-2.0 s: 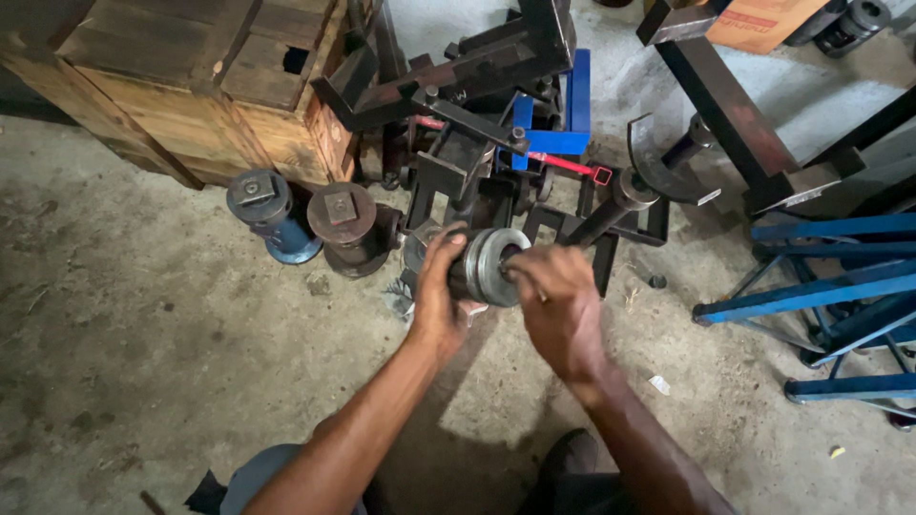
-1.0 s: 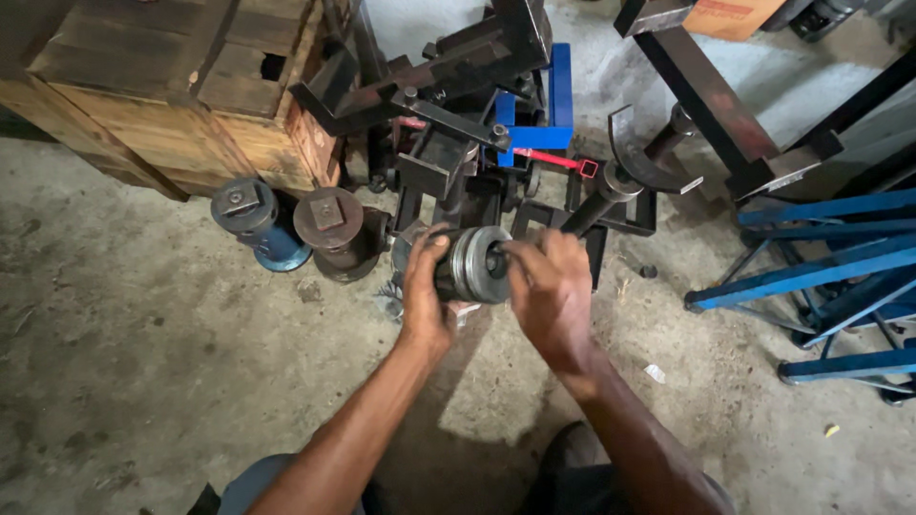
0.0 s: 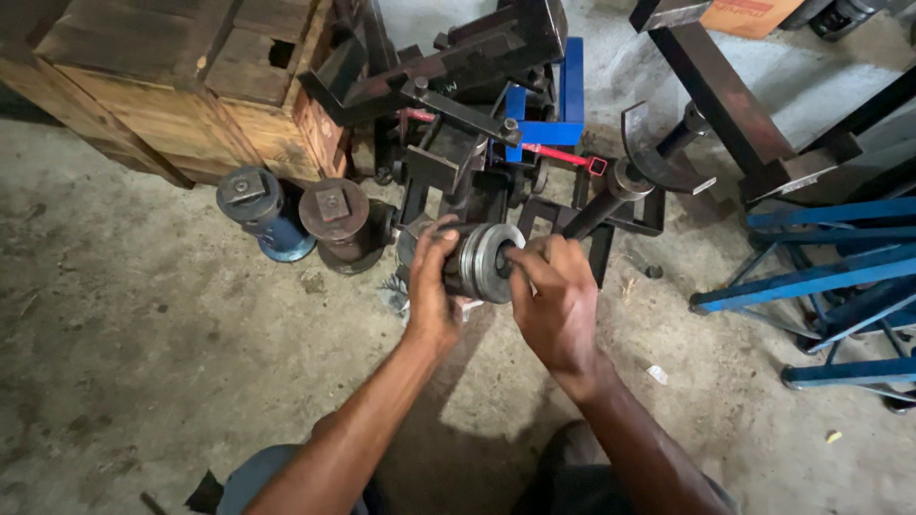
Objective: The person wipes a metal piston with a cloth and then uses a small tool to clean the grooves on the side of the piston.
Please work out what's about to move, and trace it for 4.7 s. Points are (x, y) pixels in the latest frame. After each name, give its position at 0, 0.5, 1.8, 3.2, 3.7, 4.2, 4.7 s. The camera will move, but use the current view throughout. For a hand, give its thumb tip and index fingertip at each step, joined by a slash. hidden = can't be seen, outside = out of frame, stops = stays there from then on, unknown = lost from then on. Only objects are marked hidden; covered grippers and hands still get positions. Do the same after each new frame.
small reddish abrasive cloth: (507, 253) (508, 252) (510, 256) (505, 266) (505, 266) (536, 259) (544, 277)
left hand: (449, 236)/(454, 215) (451, 235)/(453, 214) (449, 236)/(453, 218) (446, 240)/(458, 230) (445, 239)/(454, 228) (419, 222)/(448, 219) (452, 238)/(482, 235)
right hand: (518, 266)/(510, 251) (516, 264)/(510, 251) (515, 271)/(511, 255) (511, 275)/(510, 253) (513, 276)/(508, 261) (545, 252)/(535, 242) (546, 261)/(534, 246)

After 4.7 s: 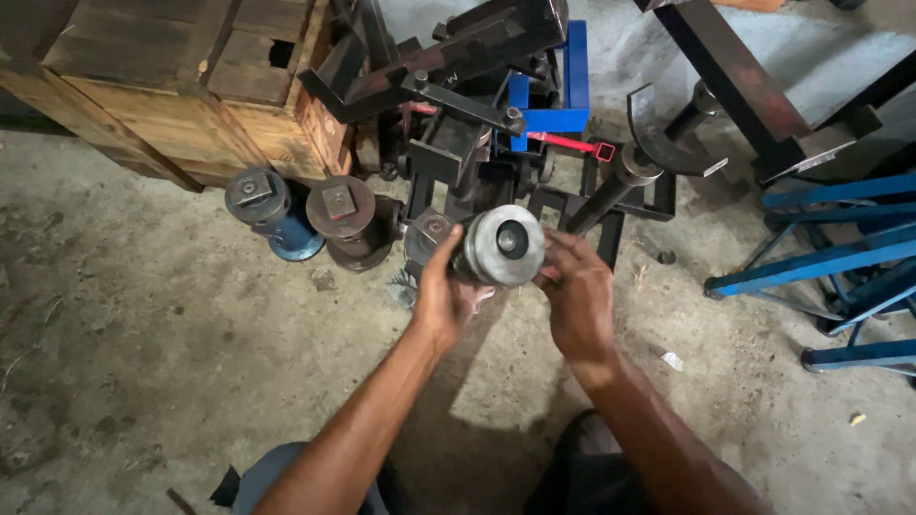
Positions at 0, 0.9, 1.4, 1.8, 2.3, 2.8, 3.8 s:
small reddish abrasive cloth: (550, 263) (567, 236) (569, 238) (544, 243) (504, 247) (511, 251) (511, 249)
left hand: (455, 228)/(486, 223) (456, 221)/(488, 221) (448, 218)/(490, 221) (442, 216)/(467, 206) (453, 215)/(462, 202) stops
right hand: (552, 247)/(539, 233) (578, 218)/(563, 216) (584, 214)/(581, 216) (552, 230)/(553, 220) (520, 256)/(508, 241) stops

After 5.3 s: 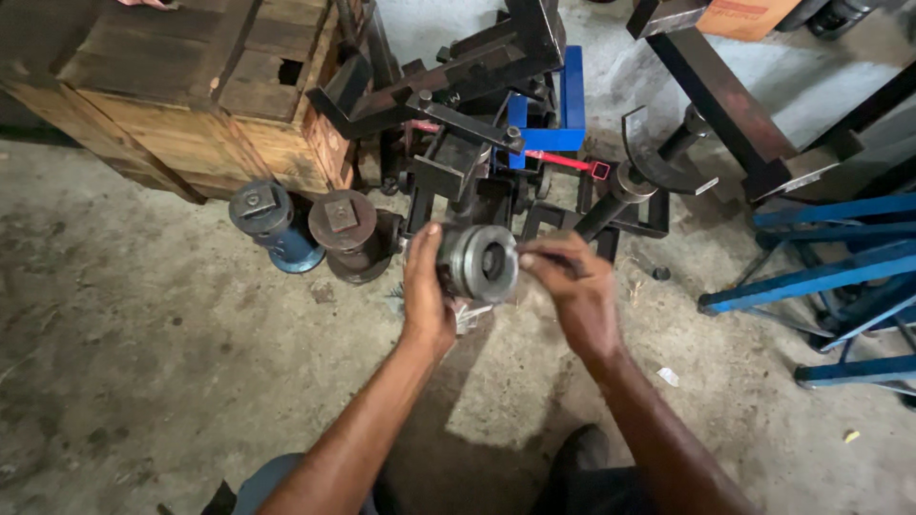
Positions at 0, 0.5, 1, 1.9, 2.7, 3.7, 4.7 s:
small reddish abrasive cloth: (532, 255) (497, 257) (504, 261) (504, 266) (540, 258) (499, 282) (511, 282)
left hand: (433, 232)/(445, 220) (435, 228)/(454, 216) (441, 234)/(457, 223) (447, 236)/(464, 233) (434, 228)/(454, 225) stops
right hand: (527, 262)/(521, 253) (499, 271)/(500, 254) (507, 260)/(514, 250) (505, 270)/(514, 259) (534, 260)/(531, 248) (495, 287)/(491, 273) (518, 276)/(505, 269)

